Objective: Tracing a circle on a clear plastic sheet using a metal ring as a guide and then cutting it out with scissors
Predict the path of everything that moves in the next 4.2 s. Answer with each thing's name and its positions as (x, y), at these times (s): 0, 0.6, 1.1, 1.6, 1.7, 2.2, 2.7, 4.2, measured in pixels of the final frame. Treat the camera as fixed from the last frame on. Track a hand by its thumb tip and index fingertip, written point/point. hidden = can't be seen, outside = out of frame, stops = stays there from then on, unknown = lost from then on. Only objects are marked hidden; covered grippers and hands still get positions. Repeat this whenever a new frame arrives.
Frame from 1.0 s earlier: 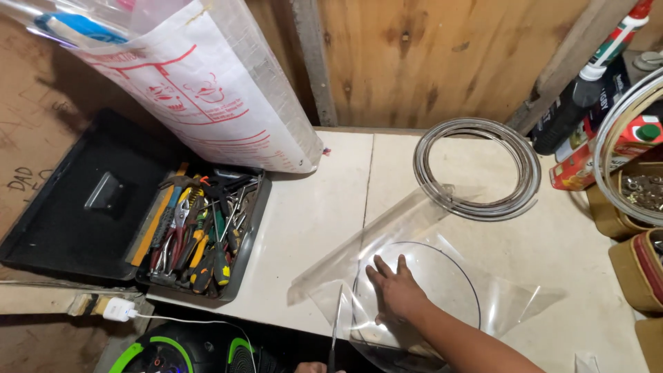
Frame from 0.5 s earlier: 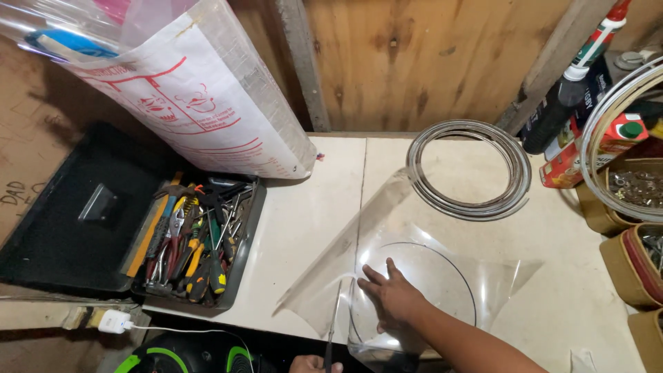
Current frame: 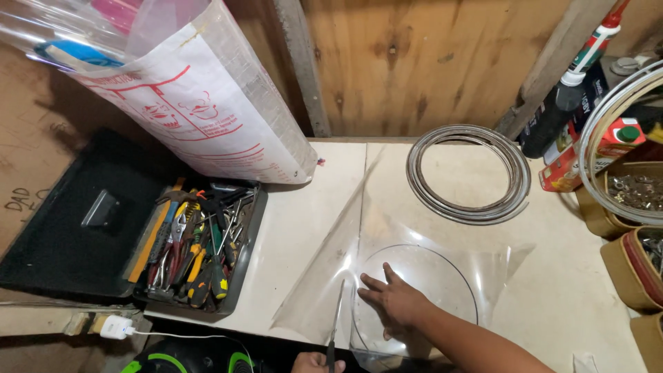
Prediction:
black-handled scissors: hidden (330, 323) (326, 308) (324, 313) (324, 314) (324, 307) (325, 292) (329, 263)
clear plastic sheet with traced circle: (412, 290) (413, 289) (411, 286) (403, 282) (402, 281) stops
right hand: (390, 338)/(359, 290) (396, 339)/(360, 298) (400, 341)/(361, 302) (402, 340)/(355, 311) (403, 340)/(355, 312) (404, 340)/(355, 312) (404, 341)/(355, 314) (372, 318)/(356, 319)

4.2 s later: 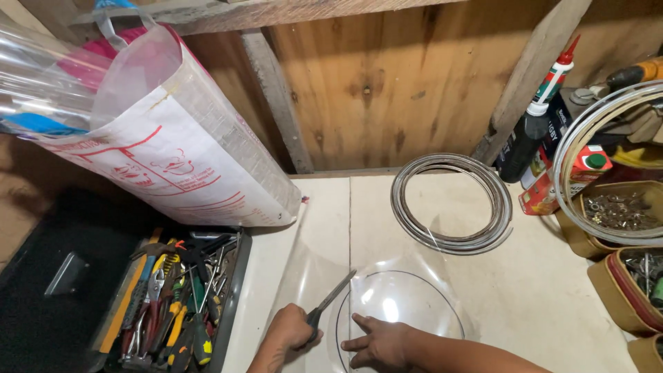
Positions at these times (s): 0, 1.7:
black-handled scissors: (319, 308) (296, 226)
left hand: (319, 335)/(306, 332) (303, 265)/(290, 252)
right hand: (369, 363)/(352, 365) (383, 340)/(410, 300)

